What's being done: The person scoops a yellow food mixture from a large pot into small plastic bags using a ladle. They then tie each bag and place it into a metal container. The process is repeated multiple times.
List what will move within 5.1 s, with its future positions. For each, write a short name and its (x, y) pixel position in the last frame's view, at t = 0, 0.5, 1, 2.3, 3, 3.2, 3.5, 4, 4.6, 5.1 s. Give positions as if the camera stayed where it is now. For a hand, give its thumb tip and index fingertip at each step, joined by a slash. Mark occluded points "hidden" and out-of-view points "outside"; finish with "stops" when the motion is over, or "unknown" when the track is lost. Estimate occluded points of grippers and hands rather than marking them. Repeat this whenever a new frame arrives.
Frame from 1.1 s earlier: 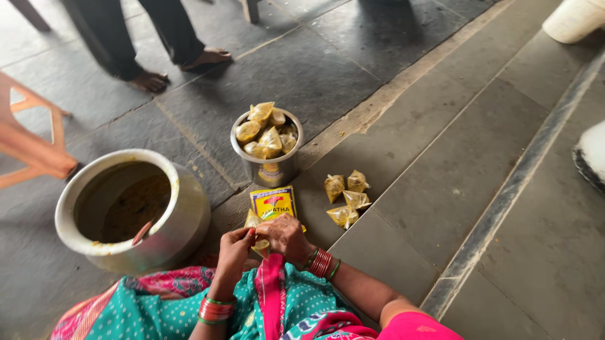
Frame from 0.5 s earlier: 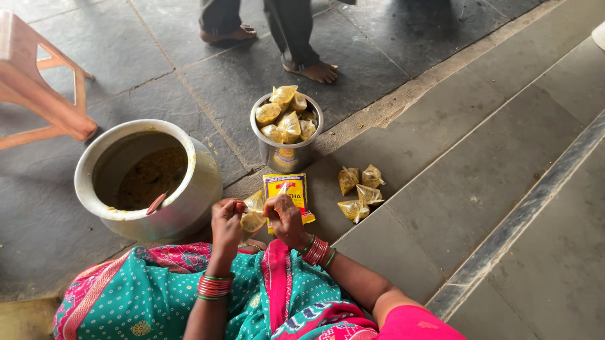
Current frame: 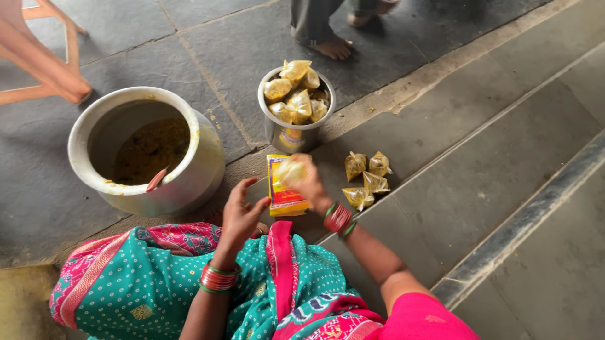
small plastic bag of yellow food: (291, 172) (321, 90) stops
small plastic bag of yellow food: (379, 164) (379, 164) (379, 160) (280, 90) stops
small plastic bag of yellow food: (354, 166) (354, 166) (354, 166) (358, 161) (308, 78) (304, 81) stops
small plastic bag of yellow food: (375, 182) (375, 182) (375, 182) (375, 182) (375, 182) (375, 182) (375, 182) (353, 141) (316, 111) (322, 107)
left hand: (268, 201)/(255, 183) (236, 206)/(229, 196) (226, 213)/(221, 204) (229, 224)/(220, 215) (232, 226)/(225, 219) (231, 229)/(221, 221) (233, 234)/(222, 227) (235, 233)/(223, 226) (226, 232)/(217, 226) (231, 229)/(221, 225)
right hand: (280, 181)/(289, 158) (326, 106)/(342, 92) (359, 165)/(381, 152) (336, 168)/(360, 149) (302, 95)/(316, 72) (295, 94)/(311, 80) (342, 166)/(365, 149) (348, 145)/(357, 136) (311, 134)/(325, 111) (348, 200)/(351, 183)

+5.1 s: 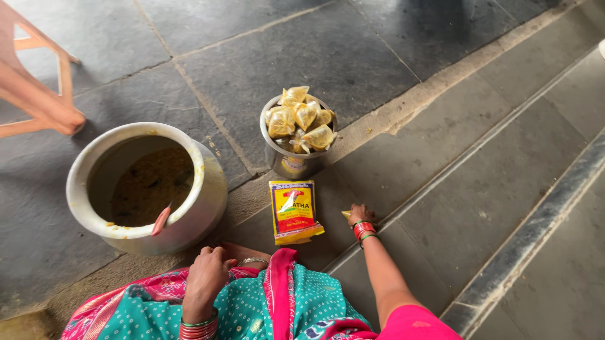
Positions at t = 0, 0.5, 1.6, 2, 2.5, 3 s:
small plastic bag of yellow food: (350, 216) (294, 137) (291, 138) (294, 135) stops
left hand: (233, 261)/(223, 257) (232, 259)/(221, 254) (235, 262)/(222, 257) (233, 261)/(221, 255) (232, 256)/(221, 252) (236, 243)/(227, 233)
right hand: (350, 221)/(351, 203) (299, 141)/(292, 122) (283, 155)/(280, 133) (279, 158)/(283, 134) (288, 228)/(286, 206) (309, 249)/(308, 226)

